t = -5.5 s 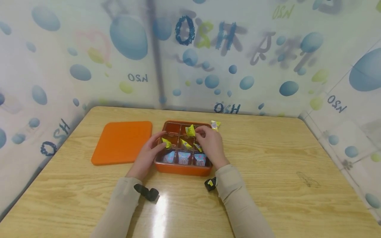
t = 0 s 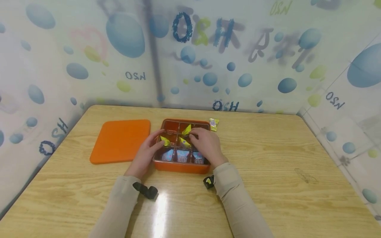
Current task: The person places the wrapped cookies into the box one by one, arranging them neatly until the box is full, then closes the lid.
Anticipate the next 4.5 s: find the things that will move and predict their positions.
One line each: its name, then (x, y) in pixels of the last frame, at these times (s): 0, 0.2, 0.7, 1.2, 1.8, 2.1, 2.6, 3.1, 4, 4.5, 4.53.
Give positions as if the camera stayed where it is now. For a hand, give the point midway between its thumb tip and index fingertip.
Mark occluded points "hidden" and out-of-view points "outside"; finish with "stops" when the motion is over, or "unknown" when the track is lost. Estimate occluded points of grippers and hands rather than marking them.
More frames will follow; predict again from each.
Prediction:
right hand: (186, 135) (187, 134) (187, 134) (187, 133) (189, 132) (189, 130) (192, 128) (199, 124) (211, 124) (215, 126) (216, 125)

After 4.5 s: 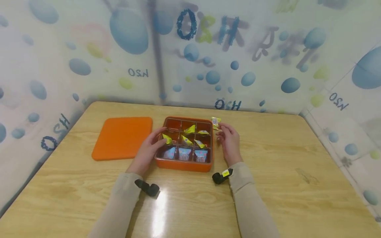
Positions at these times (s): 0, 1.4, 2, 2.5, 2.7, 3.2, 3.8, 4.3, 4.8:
right hand: (218, 124) (221, 119) (215, 121) (211, 121) (210, 123) (210, 124) (213, 127) stops

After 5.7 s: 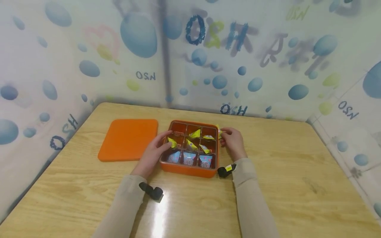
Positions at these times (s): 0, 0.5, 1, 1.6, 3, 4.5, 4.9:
yellow wrapped cookie: (219, 130) (219, 131) (219, 130) (220, 130) (224, 123) (208, 118) (203, 118)
right hand: (218, 131) (217, 131) (217, 131) (219, 130) (226, 122) (211, 116) (205, 117)

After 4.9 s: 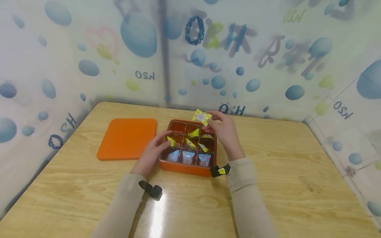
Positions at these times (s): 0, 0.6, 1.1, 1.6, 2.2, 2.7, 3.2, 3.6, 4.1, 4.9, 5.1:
yellow wrapped cookie: (202, 117) (191, 119) (184, 122) (185, 124) (187, 126) (186, 128) (185, 129) (183, 130) (182, 128) stops
right hand: (204, 116) (193, 119) (186, 121) (186, 123) (188, 126) (187, 127) (188, 128) (186, 130) (185, 130) (181, 130) (180, 130)

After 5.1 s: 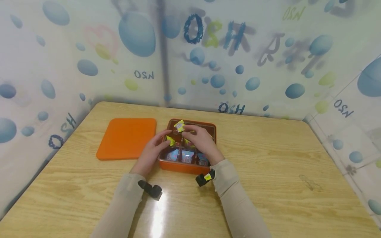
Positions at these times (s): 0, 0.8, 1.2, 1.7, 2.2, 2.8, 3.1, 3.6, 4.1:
right hand: (179, 130) (178, 131) (178, 132) (177, 133) (178, 132) (178, 127) (166, 129) (143, 142) (131, 153)

